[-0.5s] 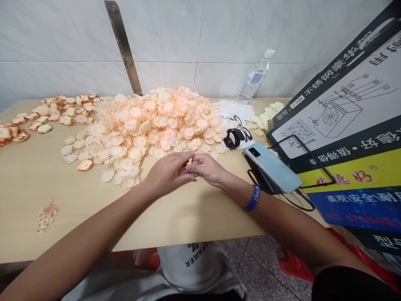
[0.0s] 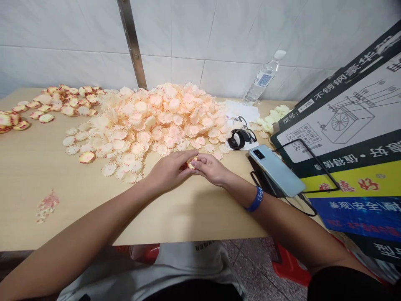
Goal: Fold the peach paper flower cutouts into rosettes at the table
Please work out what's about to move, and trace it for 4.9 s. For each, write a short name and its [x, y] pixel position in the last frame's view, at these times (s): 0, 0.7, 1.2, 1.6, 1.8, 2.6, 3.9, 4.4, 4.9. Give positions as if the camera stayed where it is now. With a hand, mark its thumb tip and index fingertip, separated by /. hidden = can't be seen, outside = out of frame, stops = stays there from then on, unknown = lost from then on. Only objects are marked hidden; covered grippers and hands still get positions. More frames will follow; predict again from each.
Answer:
stack of red-edged peach flower cutouts: [192, 163] [186, 161] [186, 162] [187, 161] [187, 158] [187, 160] [196, 155] stops
left hand: [195, 169]/[199, 154] [194, 163]/[188, 166] [186, 158]/[184, 169] [185, 155]/[188, 163] [183, 154]/[189, 152] [188, 160]/[186, 168] [184, 151]/[179, 163] [169, 139]/[171, 141] [165, 139]/[162, 125]
right hand: [191, 162]/[189, 165] [189, 159]/[187, 159] [187, 162]/[189, 163] [188, 162]/[189, 163] [188, 160]/[188, 161] [190, 157]/[190, 160] [195, 151]/[201, 158] unknown

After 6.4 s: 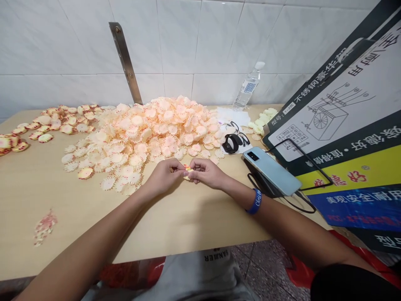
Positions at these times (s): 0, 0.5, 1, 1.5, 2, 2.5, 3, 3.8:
stack of red-edged peach flower cutouts: [187, 171] [188, 168] [189, 166] [190, 164] [191, 165] [184, 167] [187, 168] [188, 166]
thin peach flower cutout: hidden [181, 165] [184, 166] [144, 134] hidden hidden hidden hidden
left hand: [188, 171]/[185, 176] [181, 165]/[181, 171] [188, 167]/[184, 172] [147, 136]/[145, 136] [180, 160]/[182, 160] [183, 166]/[185, 171] [182, 164]/[184, 169] [166, 148]/[167, 145]
right hand: [186, 174]/[192, 175] [186, 170]/[191, 170] [185, 168]/[191, 169] [188, 162]/[191, 165] [187, 163]/[193, 169] [184, 170]/[185, 172] [184, 168]/[188, 173] [184, 166]/[189, 171]

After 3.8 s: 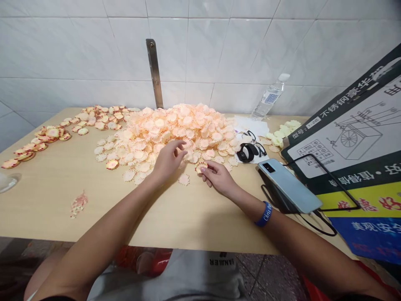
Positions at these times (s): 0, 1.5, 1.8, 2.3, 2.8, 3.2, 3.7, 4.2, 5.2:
left hand: [183, 149]/[184, 147] [197, 167]/[198, 171] [196, 165]/[197, 171] [196, 168]/[198, 172] [193, 165]/[194, 169] [195, 164]/[197, 167] [194, 162]/[193, 168] [185, 151]/[181, 159] [203, 170]/[204, 170]

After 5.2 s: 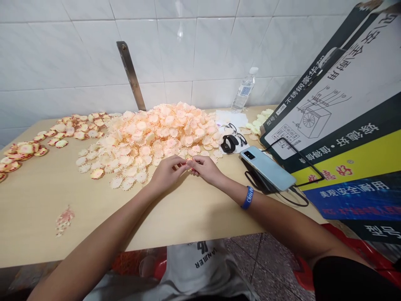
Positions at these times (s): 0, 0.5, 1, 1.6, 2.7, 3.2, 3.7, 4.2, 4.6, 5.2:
thin peach flower cutout: hidden hidden hidden hidden hidden [179, 165] [169, 154] hidden hidden hidden
left hand: [190, 167]/[190, 167] [186, 167]/[186, 169] [187, 167]/[179, 171] [179, 155]/[172, 163] [183, 164]/[182, 170] [183, 168]/[175, 172] [166, 151]/[159, 157] [188, 166]/[186, 158] [173, 153]/[172, 159] [182, 158]/[184, 159]
right hand: [186, 160]/[193, 170] [185, 163]/[193, 171] [185, 166]/[191, 173] [186, 160]/[190, 171] [184, 163]/[188, 171] [185, 165]/[191, 174] [190, 159]/[198, 168] [190, 159]/[195, 166] [189, 160]/[199, 167] [191, 158]/[200, 166]

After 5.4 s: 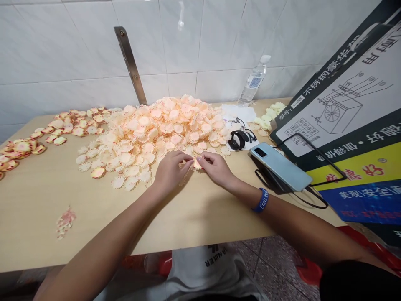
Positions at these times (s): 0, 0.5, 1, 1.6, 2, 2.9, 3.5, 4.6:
left hand: [192, 161]/[193, 163] [191, 162]/[191, 166] [182, 160]/[181, 165] [171, 146]/[171, 157] [112, 153]/[110, 170] [202, 165]/[201, 162] [193, 159]/[193, 159] [188, 154]/[189, 160]
right hand: [196, 157]/[205, 166] [193, 161]/[200, 170] [192, 164]/[203, 171] [192, 162]/[201, 172] [190, 167]/[193, 169] [199, 157]/[205, 164] [196, 162]/[196, 167] [197, 158]/[200, 163]

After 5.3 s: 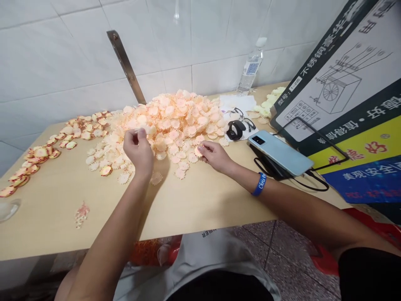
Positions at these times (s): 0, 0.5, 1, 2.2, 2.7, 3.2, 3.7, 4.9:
stack of red-edged peach flower cutouts: [199, 150] [196, 147] [191, 155] [192, 157] [191, 153] [196, 150] [196, 150] [193, 156]
left hand: [149, 133]/[150, 137] [192, 152]/[193, 149] [189, 153]/[191, 158] [186, 153]/[186, 157] [182, 147]/[183, 155] [155, 136]/[155, 133] [182, 145]/[184, 146] [186, 154]/[188, 155]
right hand: [194, 148]/[203, 155] [192, 148]/[201, 154] [192, 152]/[197, 160] [190, 156]/[197, 161] [191, 151]/[199, 159] [197, 148]/[203, 157] [197, 148]/[203, 156] [194, 155]/[199, 161]

